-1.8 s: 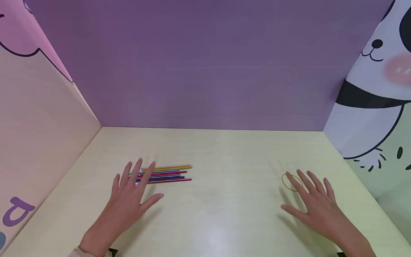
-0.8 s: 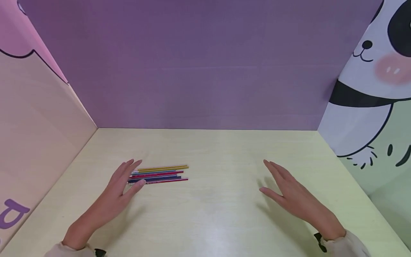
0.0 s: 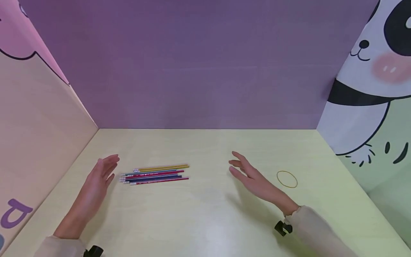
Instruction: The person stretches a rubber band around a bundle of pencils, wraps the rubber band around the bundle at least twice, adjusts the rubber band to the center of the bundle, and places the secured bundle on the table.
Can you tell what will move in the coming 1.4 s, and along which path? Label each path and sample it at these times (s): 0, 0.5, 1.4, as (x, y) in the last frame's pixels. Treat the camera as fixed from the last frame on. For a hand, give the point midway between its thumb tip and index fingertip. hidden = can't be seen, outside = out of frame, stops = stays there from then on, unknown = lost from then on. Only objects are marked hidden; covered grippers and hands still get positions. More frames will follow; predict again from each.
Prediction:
right hand: (225, 159) (208, 151) (193, 145)

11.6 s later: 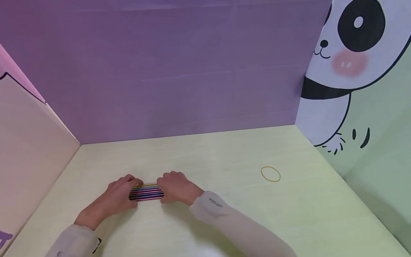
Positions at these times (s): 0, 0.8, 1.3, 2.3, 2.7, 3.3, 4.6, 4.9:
bundle of colored pencils: (147, 192) (150, 194) (151, 195) (155, 193) (159, 191) (177, 192) (208, 191) (208, 193)
left hand: (135, 193) (137, 195) (137, 196) (141, 197) (146, 198) (173, 206) (215, 205) (216, 205)
right hand: (159, 192) (166, 192) (164, 193) (166, 192) (169, 190) (180, 183) (199, 150) (199, 153)

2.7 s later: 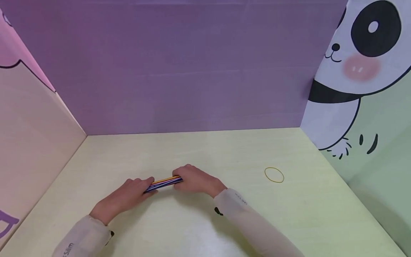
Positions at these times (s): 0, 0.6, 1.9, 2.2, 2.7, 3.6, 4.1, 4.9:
bundle of colored pencils: (163, 183) (182, 186) (212, 187) (213, 189) (212, 192) (213, 193) (213, 193) (208, 193)
left hand: (150, 190) (177, 200) (219, 201) (220, 201) (223, 201) (222, 204) (221, 201) (218, 195)
right hand: (173, 184) (185, 177) (206, 145) (205, 148) (202, 150) (202, 154) (201, 154) (194, 164)

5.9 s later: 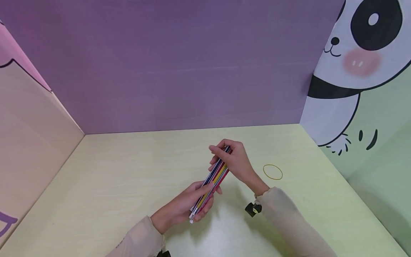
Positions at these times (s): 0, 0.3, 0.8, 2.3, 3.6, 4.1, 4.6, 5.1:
bundle of colored pencils: (211, 183) (211, 184) (210, 174) (200, 174) (204, 170) (204, 173) (202, 174) (204, 191)
left hand: (211, 187) (210, 187) (196, 168) (181, 167) (180, 164) (182, 166) (183, 164) (208, 188)
right hand: (207, 151) (207, 151) (217, 145) (202, 165) (209, 150) (207, 157) (205, 167) (209, 178)

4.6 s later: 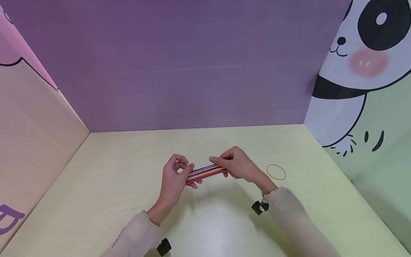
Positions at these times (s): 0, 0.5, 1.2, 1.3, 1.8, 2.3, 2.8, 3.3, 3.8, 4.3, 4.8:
bundle of colored pencils: (205, 173) (207, 189) (213, 192) (213, 192) (212, 197) (215, 195) (205, 182) (195, 174) (193, 173) (195, 175) (200, 180)
yellow rubber band: (276, 172) (276, 172) (276, 172) (276, 172) (276, 172) (276, 172) (276, 172) (276, 172) (276, 172) (278, 175) (265, 162)
left hand: (186, 163) (211, 187) (226, 194) (225, 195) (227, 196) (228, 194) (215, 177) (206, 166) (203, 164) (205, 167) (209, 171)
right hand: (209, 165) (212, 177) (215, 135) (217, 132) (199, 162) (204, 153) (230, 138) (239, 151) (264, 167) (268, 167) (257, 153)

